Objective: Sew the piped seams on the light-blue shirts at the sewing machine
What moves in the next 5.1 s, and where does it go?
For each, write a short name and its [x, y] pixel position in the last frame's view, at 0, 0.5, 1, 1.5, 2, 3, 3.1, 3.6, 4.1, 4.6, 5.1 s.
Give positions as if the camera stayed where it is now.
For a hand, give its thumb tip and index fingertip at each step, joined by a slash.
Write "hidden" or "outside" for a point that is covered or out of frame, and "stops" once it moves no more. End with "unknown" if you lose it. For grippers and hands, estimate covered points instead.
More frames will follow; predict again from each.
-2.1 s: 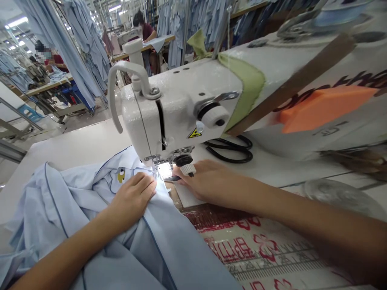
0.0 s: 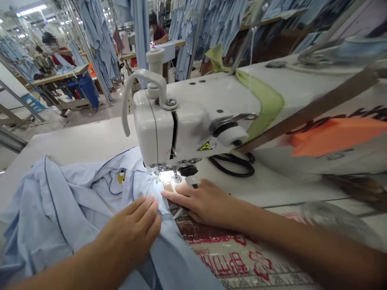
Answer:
light-blue shirt with dark piping: [100, 211] [108, 229] [100, 215] [101, 210] [108, 208] [104, 279] [93, 285] outside [91, 266] [89, 252] [88, 251]
small blue-handled scissors: [179, 213] [181, 222] [184, 224] [185, 222] [186, 221] outside outside hidden hidden outside [221, 225]
left hand: [153, 219]/[159, 219] [155, 198]/[162, 198] [152, 219]/[162, 215] [152, 216]/[163, 218] [157, 198]/[164, 196] [140, 252]/[129, 256] [107, 211]/[103, 209] [131, 229]/[126, 231] [125, 195]/[120, 203] outside outside
right hand: [183, 201]/[165, 194] [182, 209]/[168, 204] [184, 209]/[165, 204] [184, 199]/[165, 191] [184, 208]/[168, 202] outside/[194, 282] outside unknown

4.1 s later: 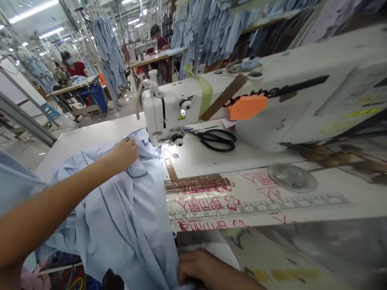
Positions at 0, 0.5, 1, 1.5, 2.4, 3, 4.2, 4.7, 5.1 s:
light-blue shirt with dark piping: [118, 201] [118, 189] [117, 191] [117, 187] [120, 188] [123, 191] [130, 182] [127, 171] [122, 169]
small blue-handled scissors: [204, 276] [213, 267] [204, 175] [195, 166] [195, 166] [201, 164] hidden [199, 197] [197, 201]
left hand: [139, 162]/[136, 167] [163, 228]/[168, 223] [161, 219]/[164, 218] [162, 220]/[164, 218] [164, 233]/[166, 228] [170, 230]/[171, 235] [149, 165]/[155, 166] [141, 152]/[142, 158] [163, 188]/[166, 189]

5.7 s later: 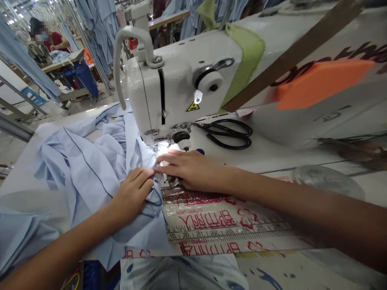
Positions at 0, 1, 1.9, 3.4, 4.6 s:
light-blue shirt with dark piping: [100, 177] [103, 172] [100, 174] [100, 165] [92, 170]
small blue-handled scissors: [197, 155] [207, 190] [201, 156] [199, 146] [221, 233]
left hand: [145, 188]/[156, 183] [149, 193]/[159, 190] [156, 198]/[168, 184] [153, 175]/[162, 172] [149, 195]/[143, 191]
right hand: [173, 173]/[155, 171] [178, 212]/[165, 206] [176, 172]/[161, 171] [176, 158]/[161, 158] [181, 249]/[162, 228]

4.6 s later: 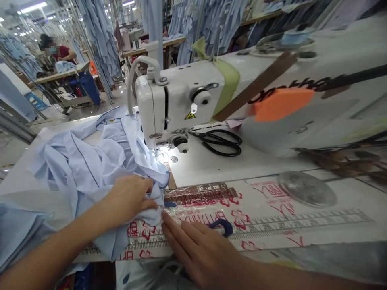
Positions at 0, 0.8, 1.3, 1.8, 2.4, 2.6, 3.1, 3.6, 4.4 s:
small blue-handled scissors: [216, 228] [207, 226] [216, 240] [180, 196] [193, 159] [188, 189] [181, 192] [197, 166] [195, 173]
left hand: [150, 195]/[144, 191] [141, 192]/[141, 187] [165, 206]/[162, 208] [159, 214]/[165, 207] [160, 215]/[166, 206] [161, 214]/[167, 205] [158, 207]/[166, 199] [154, 201]/[163, 196] [156, 203]/[163, 196]
right hand: [181, 244]/[162, 226] [171, 242]/[160, 231] [175, 256]/[160, 234] [174, 196]/[175, 194] [169, 181]/[161, 181] [170, 178]/[171, 182] [167, 183]/[165, 185] [171, 184]/[166, 182] [168, 191]/[164, 187]

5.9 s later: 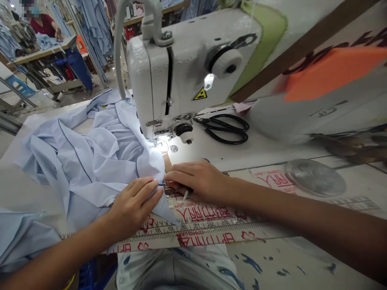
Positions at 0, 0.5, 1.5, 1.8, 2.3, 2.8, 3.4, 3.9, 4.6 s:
light-blue shirt with dark piping: [94, 157] [92, 159] [91, 159] [96, 161] [92, 158] [89, 157] [92, 155] [88, 156] [83, 154]
small blue-handled scissors: [187, 189] [195, 165] [186, 183] [166, 155] [164, 156] [165, 154] [164, 154] [166, 152] [174, 165]
left hand: [153, 200]/[163, 192] [153, 197]/[164, 192] [154, 196]/[163, 181] [157, 204]/[163, 182] [162, 183]/[164, 180] [160, 185]/[160, 182] [158, 184]/[160, 181] [159, 181]/[160, 181] [143, 156]/[144, 159]
right hand: [173, 184]/[167, 183] [168, 184]/[165, 185] [174, 178]/[164, 174] [158, 163]/[161, 160] [158, 162]/[161, 160] [155, 158]/[159, 158] [155, 159]/[161, 159] [159, 158]/[165, 159] [167, 158]/[163, 159]

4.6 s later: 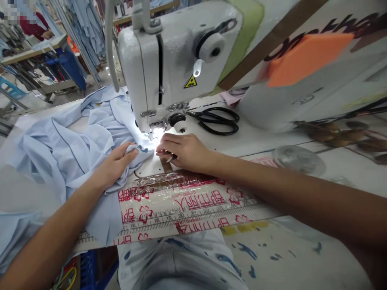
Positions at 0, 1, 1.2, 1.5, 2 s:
small blue-handled scissors: [170, 157] [172, 159] [175, 150] hidden hidden
left hand: [139, 149]/[141, 152] [154, 174]/[154, 174] stops
right hand: [163, 151]/[159, 152] [172, 157]/[156, 155] [175, 157]/[158, 151] [178, 154]/[161, 151] [172, 157]/[161, 154]

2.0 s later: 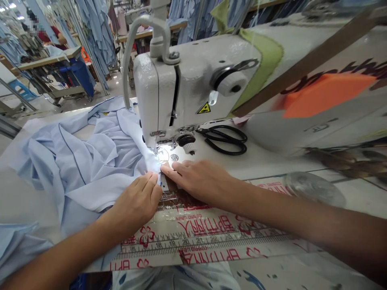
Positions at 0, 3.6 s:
left hand: [156, 191]/[159, 188] [158, 170]/[161, 169]
right hand: [177, 174]/[165, 170] [179, 151]/[181, 159]

